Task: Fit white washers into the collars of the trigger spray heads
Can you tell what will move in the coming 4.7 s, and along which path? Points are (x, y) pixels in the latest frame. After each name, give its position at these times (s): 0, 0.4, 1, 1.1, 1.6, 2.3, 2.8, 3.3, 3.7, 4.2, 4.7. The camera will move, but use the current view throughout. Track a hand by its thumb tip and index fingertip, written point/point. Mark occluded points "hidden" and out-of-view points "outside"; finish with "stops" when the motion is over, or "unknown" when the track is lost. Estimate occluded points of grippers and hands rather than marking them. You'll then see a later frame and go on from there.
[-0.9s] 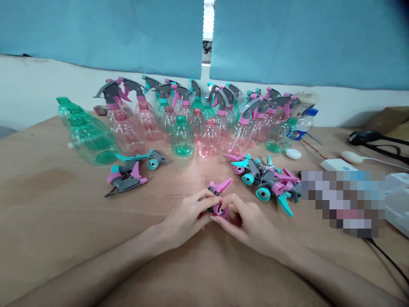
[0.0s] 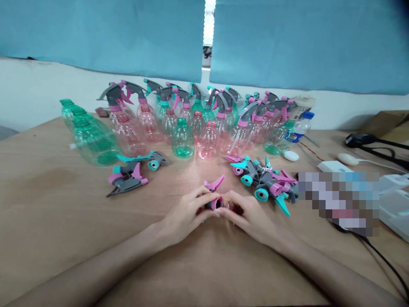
right hand: (218, 211)/(226, 214) (222, 206)/(223, 212) (222, 202)/(229, 215) (224, 200)/(233, 213) (225, 199)/(231, 211) (230, 201)/(233, 205) (229, 214)/(223, 210) (228, 215)/(222, 210) (223, 213)/(218, 208) (222, 211)/(221, 212) (218, 225)/(212, 209)

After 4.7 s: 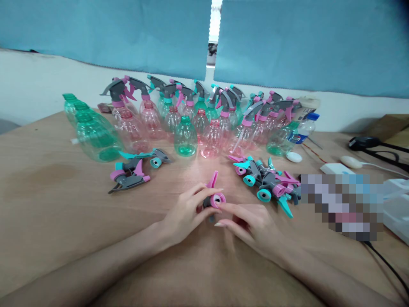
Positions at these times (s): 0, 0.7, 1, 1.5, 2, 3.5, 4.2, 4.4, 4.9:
pink and grey trigger spray head: (213, 200) (214, 199) (212, 195) (265, 160) (265, 172) hidden hidden hidden hidden
pink and grey trigger spray head: (130, 180) (130, 180) (130, 180) (130, 180) (130, 180) (122, 183) (180, 194) (199, 191) (202, 190)
white washer: (217, 200) (218, 201) (216, 196) (269, 164) hidden hidden hidden hidden hidden
white washer: hidden hidden hidden hidden hidden hidden (195, 191) (209, 191) (208, 192)
left hand: (217, 208)/(222, 195) (215, 204)/(222, 195) (215, 202)/(218, 187) (260, 168)/(276, 159) (265, 177)/(265, 171) (123, 173)/(124, 171) (194, 198)/(199, 184) (204, 199)/(208, 190) (209, 198)/(209, 189)
right hand: (221, 224)/(215, 208) (221, 217)/(219, 212) (226, 209)/(218, 201) (273, 180)/(272, 172) (277, 203)/(270, 200) (212, 202)/(217, 198) (206, 205)/(201, 200) (211, 201)/(208, 196) (210, 209)/(207, 195)

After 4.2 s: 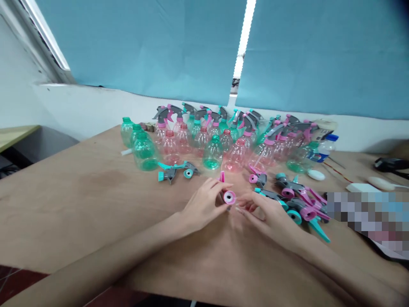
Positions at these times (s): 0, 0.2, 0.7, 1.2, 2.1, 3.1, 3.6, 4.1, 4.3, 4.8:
pink and grey trigger spray head: (226, 195) (238, 195) (241, 194) (242, 196) (249, 202) (238, 184) (238, 187) stops
white washer: (229, 197) (240, 198) (240, 199) (240, 201) (247, 209) (251, 195) (251, 199) stops
left hand: (229, 203)/(233, 191) (236, 205)/(240, 197) (241, 205)/(241, 197) (240, 207)/(244, 198) (238, 212)/(245, 209) (234, 194)/(234, 186) (234, 197)/(237, 189) stops
right hand: (242, 209)/(236, 205) (244, 208)/(241, 203) (244, 215)/(240, 202) (246, 213)/(242, 199) (244, 216)/(245, 211) (253, 197)/(253, 193) (249, 198)/(250, 197) (249, 199)/(256, 196) (250, 198)/(255, 200) (251, 198)/(251, 200)

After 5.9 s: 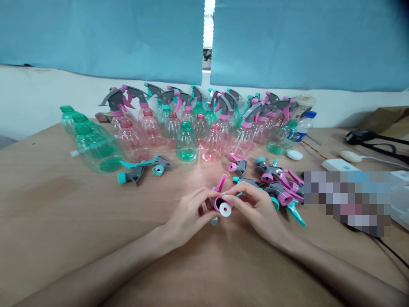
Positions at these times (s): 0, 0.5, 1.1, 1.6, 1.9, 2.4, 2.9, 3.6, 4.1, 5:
pink and grey trigger spray head: (217, 203) (216, 202) (216, 202) (216, 203) (217, 204) (218, 207) (216, 206) (218, 204) (217, 197) (254, 174)
white washer: (225, 209) (223, 205) (221, 204) (221, 204) (222, 205) (223, 207) (222, 206) (221, 205) (220, 197) (260, 174)
left hand: (220, 211)/(222, 199) (221, 212)/(223, 199) (222, 213)/(223, 200) (220, 214)/(224, 201) (220, 214)/(224, 201) (220, 215)/(224, 204) (222, 214)/(224, 201) (222, 214)/(225, 199) (224, 208)/(222, 194) (253, 181)/(254, 168)
right hand: (227, 197)/(226, 199) (224, 202)/(224, 204) (230, 206)/(230, 207) (231, 209)/(228, 205) (230, 210)/(227, 207) (228, 212)/(225, 208) (228, 212)/(227, 215) (223, 216)/(224, 200) (229, 216)/(223, 216) (224, 217)/(225, 224)

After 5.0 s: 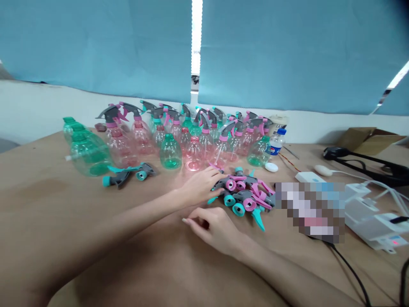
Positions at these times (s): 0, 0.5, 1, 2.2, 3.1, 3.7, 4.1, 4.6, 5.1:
teal and grey trigger spray head: (144, 171) (144, 171) (159, 185) (181, 204) (169, 203) (183, 200) (185, 201) (186, 204) (189, 205)
teal and grey trigger spray head: (119, 178) (116, 178) (120, 187) (155, 184) (157, 180) stops
white washer: hidden hidden hidden hidden (171, 205) (188, 201) (188, 203) (190, 205) (191, 208)
left hand: (224, 190)/(227, 178) (146, 188)/(140, 171) (162, 210)/(158, 187) (158, 187)/(155, 178) (171, 211)/(174, 201) (188, 207)/(192, 196) (188, 209)/(193, 197) (192, 211)/(196, 201) (193, 215)/(196, 206)
right hand: (189, 221)/(191, 229) (188, 225)/(191, 232) (193, 218)/(194, 224) (170, 216)/(176, 203) (197, 202)/(202, 177) (193, 201)/(190, 200) (188, 211)/(188, 202) (192, 211)/(191, 205) (188, 217)/(189, 207)

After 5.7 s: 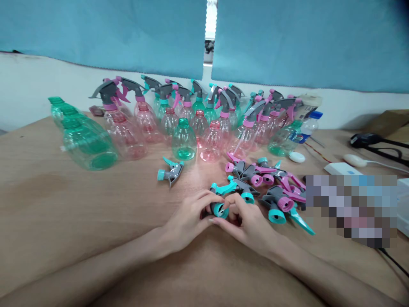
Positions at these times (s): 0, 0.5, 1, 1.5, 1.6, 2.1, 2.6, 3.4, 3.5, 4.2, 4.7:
left hand: (223, 218)/(225, 210) (222, 212)/(225, 202) (220, 210)/(221, 197) (224, 217)/(228, 202) (224, 218)/(228, 202) (224, 219)/(227, 202) (224, 217)/(228, 204) (222, 217)/(227, 204) (221, 218)/(227, 204) (221, 216)/(227, 201) (222, 213)/(225, 198)
right hand: (216, 219)/(224, 212) (218, 215)/(224, 213) (228, 207)/(224, 205) (227, 213)/(222, 212) (225, 213)/(219, 213) (231, 208)/(226, 197) (230, 216)/(228, 213) (229, 216)/(223, 209) (228, 216)/(222, 210) (224, 212)/(223, 211) (225, 212)/(217, 209)

